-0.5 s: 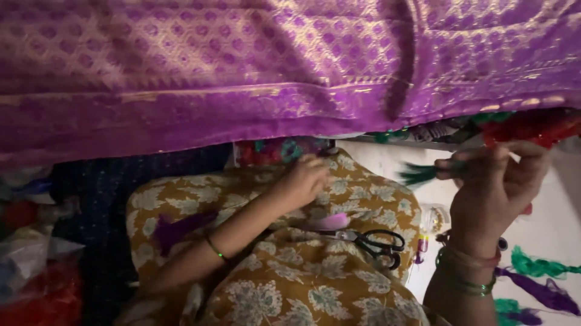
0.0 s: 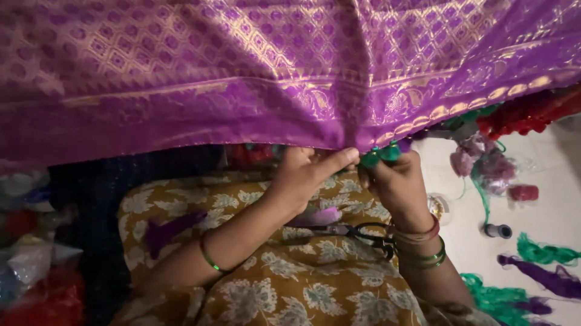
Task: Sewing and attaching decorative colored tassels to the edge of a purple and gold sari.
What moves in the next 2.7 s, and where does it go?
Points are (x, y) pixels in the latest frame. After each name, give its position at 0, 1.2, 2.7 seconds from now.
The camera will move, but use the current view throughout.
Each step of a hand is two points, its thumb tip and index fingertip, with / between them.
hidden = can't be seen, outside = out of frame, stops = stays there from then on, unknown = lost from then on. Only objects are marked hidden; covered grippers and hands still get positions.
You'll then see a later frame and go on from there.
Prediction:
green silk thread bundle: (372, 161) hidden (405, 113)
purple and gold sari: (290, 72) (281, 64) (272, 56)
left hand: (350, 154)/(351, 151) (352, 155)/(356, 159) (345, 127)/(355, 132)
right hand: (368, 155)/(361, 162) (398, 148)/(408, 147) (508, 89)/(520, 75)

